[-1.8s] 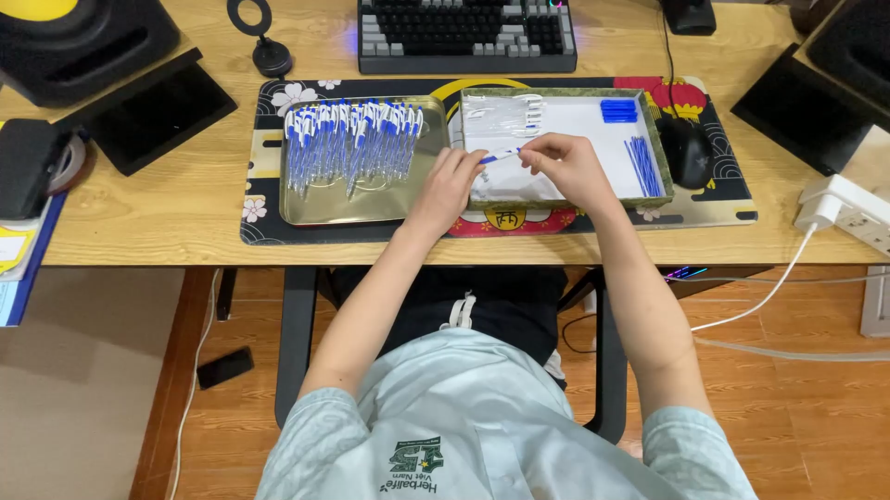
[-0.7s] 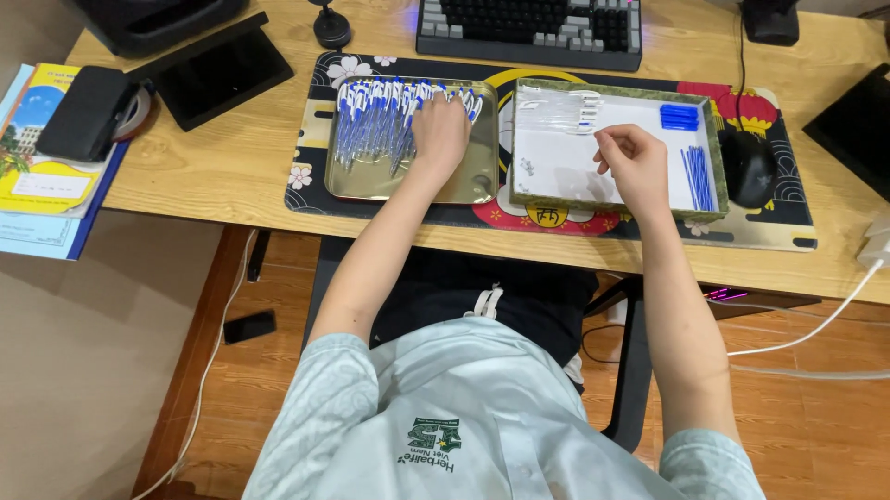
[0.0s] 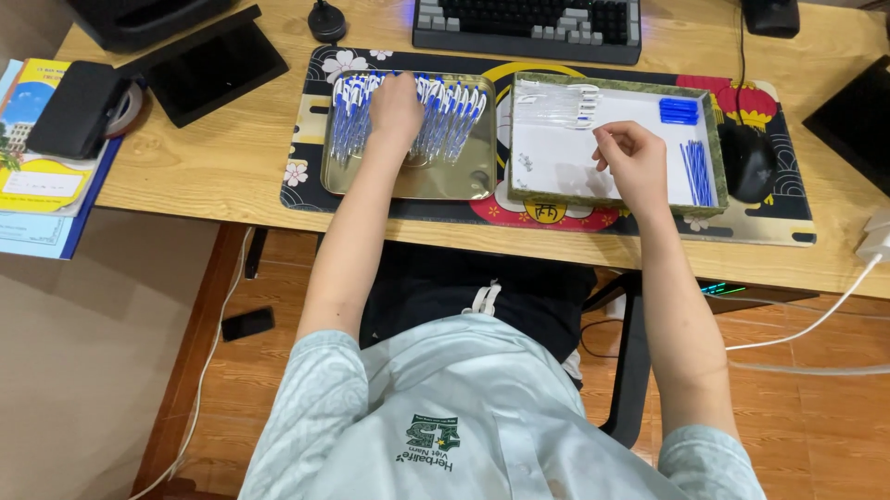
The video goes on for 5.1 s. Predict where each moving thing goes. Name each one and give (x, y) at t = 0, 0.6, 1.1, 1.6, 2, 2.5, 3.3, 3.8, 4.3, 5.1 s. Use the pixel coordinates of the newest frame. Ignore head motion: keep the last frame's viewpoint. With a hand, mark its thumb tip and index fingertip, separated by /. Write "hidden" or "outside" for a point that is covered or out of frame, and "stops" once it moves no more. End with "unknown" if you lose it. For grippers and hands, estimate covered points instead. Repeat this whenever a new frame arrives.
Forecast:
clear pen barrel with white clip: (555, 125) (555, 125) (555, 125) (561, 129) (563, 118) (504, 115) (495, 120) stops
left hand: (411, 103)/(411, 91) (437, 84)/(427, 80) (461, 78)/(457, 83) (500, 99)/(497, 102) (551, 126)/(559, 110) (502, 123)/(509, 112) (506, 127)/(509, 117) stops
right hand: (598, 131)/(593, 138) (600, 132)/(595, 137) (582, 128)/(583, 126) (590, 142)/(587, 134) (593, 132)/(587, 117) (538, 159)/(537, 147) (534, 155)/(532, 150) (542, 157)/(544, 155) (532, 153)/(530, 144) (532, 152)/(536, 147)

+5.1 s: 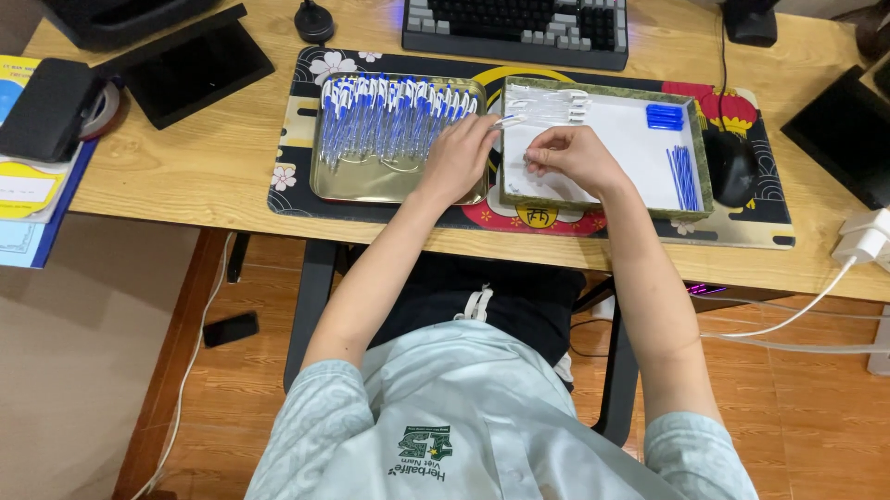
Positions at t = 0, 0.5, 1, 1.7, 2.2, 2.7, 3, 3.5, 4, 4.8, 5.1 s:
clear pen barrel with white clip: (489, 128) (512, 146) (498, 149) (500, 151) (525, 173) (511, 136) (509, 136) (509, 136) (514, 136) (511, 137) (518, 138)
left hand: (497, 133)/(500, 122) (522, 161)/(520, 147) (516, 153)/(523, 143) (518, 157)/(525, 145) (522, 182)/(523, 177) (521, 149)/(527, 126) (518, 144)/(524, 122) (516, 144)/(522, 118) (516, 145)/(520, 111) (515, 145)/(521, 124) (521, 146)/(527, 129)
right hand: (526, 156)/(529, 151) (526, 152)/(528, 141) (523, 144)/(523, 134) (538, 150)/(534, 144) (555, 153)/(552, 145) (575, 126)/(578, 115) (568, 119)/(569, 111) (559, 123)/(557, 115) (558, 125)/(559, 117) (613, 143)/(612, 145) (673, 173)/(697, 178)

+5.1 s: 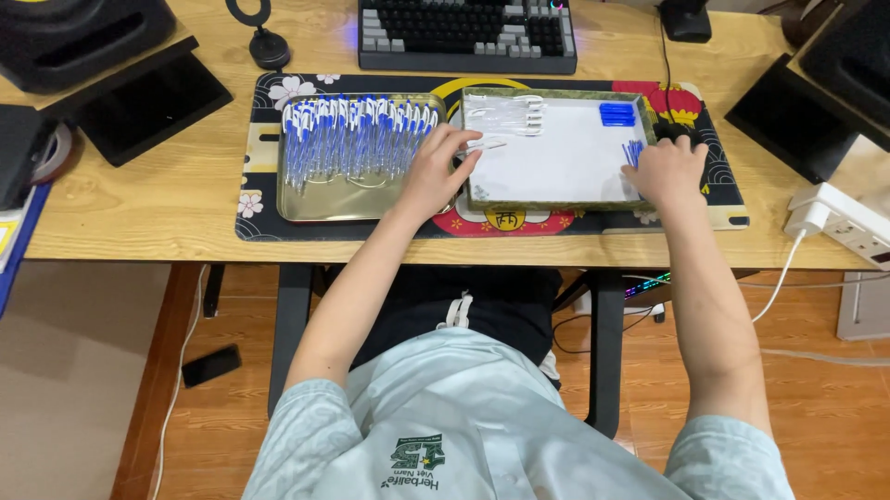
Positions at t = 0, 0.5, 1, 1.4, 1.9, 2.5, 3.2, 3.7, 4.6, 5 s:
thin blue ink refill: hidden hidden hidden hidden (602, 115) (561, 106) (478, 143) (471, 145) (466, 147) (467, 158)
blue pen plunger: hidden hidden hidden hidden hidden hidden hidden hidden (583, 128) (559, 141)
right hand: (627, 167)/(650, 171) (640, 174)/(647, 175) (640, 173)/(649, 169) (649, 147)/(649, 148) (599, 114)/(595, 109) (578, 95)/(581, 98) (520, 141)/(514, 131) (605, 129)/(603, 130) (569, 128)/(565, 124) (559, 145)/(558, 137)

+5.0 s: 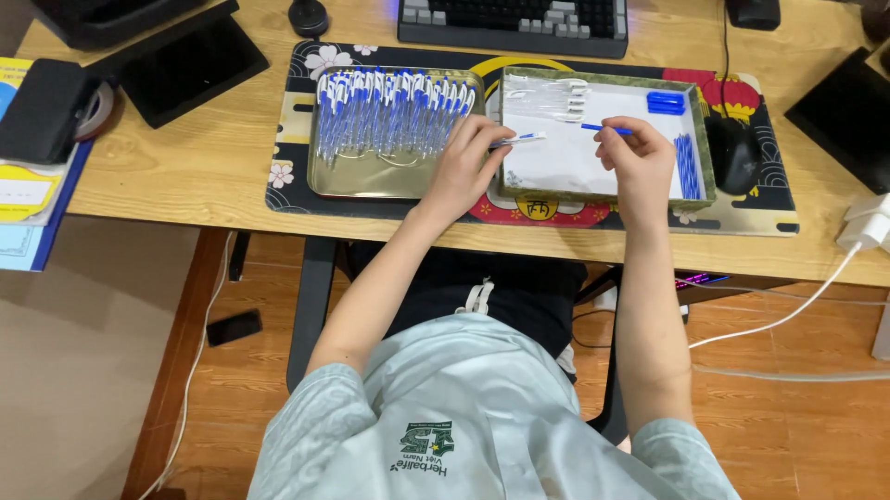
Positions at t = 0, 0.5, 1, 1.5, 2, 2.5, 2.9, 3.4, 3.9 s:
clear pen barrel with white clip: (502, 142) (519, 163) (521, 164) (523, 170) (521, 170) (509, 173) (508, 172) (504, 177) (490, 147)
thin blue ink refill: (506, 142) (523, 164) hidden hidden hidden hidden hidden hidden hidden
blue pen plunger: (606, 129) (580, 159) (576, 158) (552, 168) (543, 169) (530, 172) (531, 171) (525, 176) (511, 140)
left hand: (506, 144)/(512, 135) (515, 165)/(521, 160) (513, 166)/(520, 161) (515, 169)/(521, 167) (515, 172)/(521, 164) (505, 177)/(509, 167) (502, 178)/(508, 167) (501, 182)/(507, 169) (483, 160)/(487, 144)
right hand: (606, 134)/(605, 125) (570, 161)/(573, 152) (575, 162)/(581, 151) (552, 169)/(553, 160) (556, 176)/(550, 157) (560, 195)/(562, 169) (552, 193)/(546, 169) (551, 193)/(538, 176) (556, 194)/(549, 171)

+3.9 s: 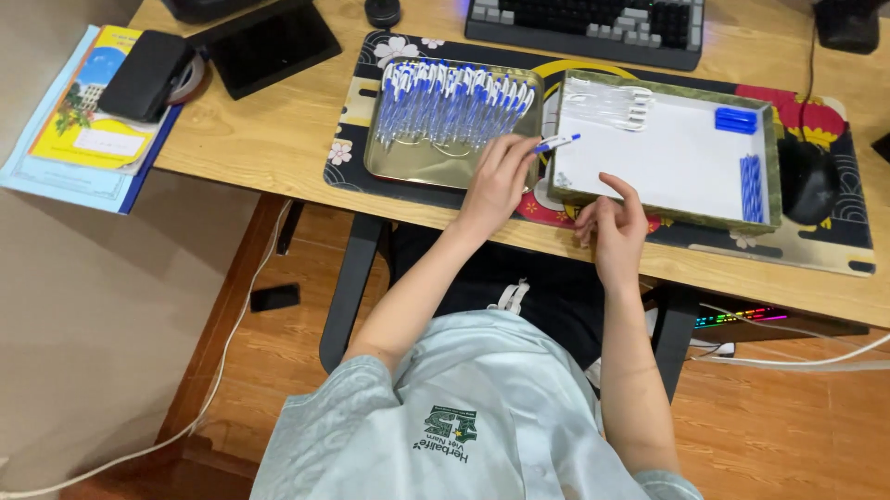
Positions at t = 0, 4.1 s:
left hand: (534, 158)/(539, 143) (344, 324)/(344, 318)
right hand: (603, 199)/(599, 175) (713, 375)/(688, 359)

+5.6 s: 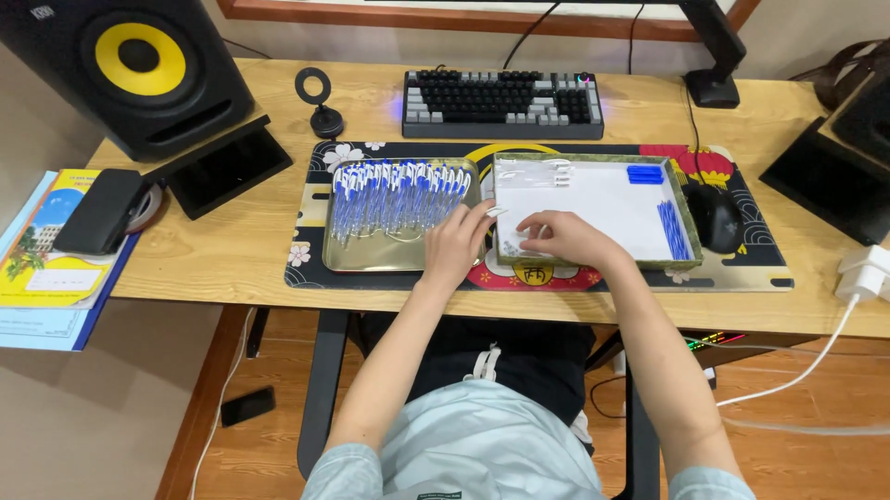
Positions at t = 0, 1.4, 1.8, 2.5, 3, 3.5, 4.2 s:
clear pen barrel with white clip: (485, 215) (494, 228) (499, 236) (512, 235) (500, 210) (500, 217) (504, 216)
left hand: (492, 219)/(493, 204) (501, 239)/(506, 218) (499, 242)/(504, 232) (515, 242)/(513, 236) (498, 222)/(505, 202) (500, 226)/(504, 214) (506, 225)/(509, 215)
right hand: (524, 248)/(519, 231) (519, 237)/(511, 223) (519, 238)/(502, 232) (532, 211)/(532, 203) (531, 226)/(525, 219) (536, 207)/(535, 199) (539, 208)/(535, 203)

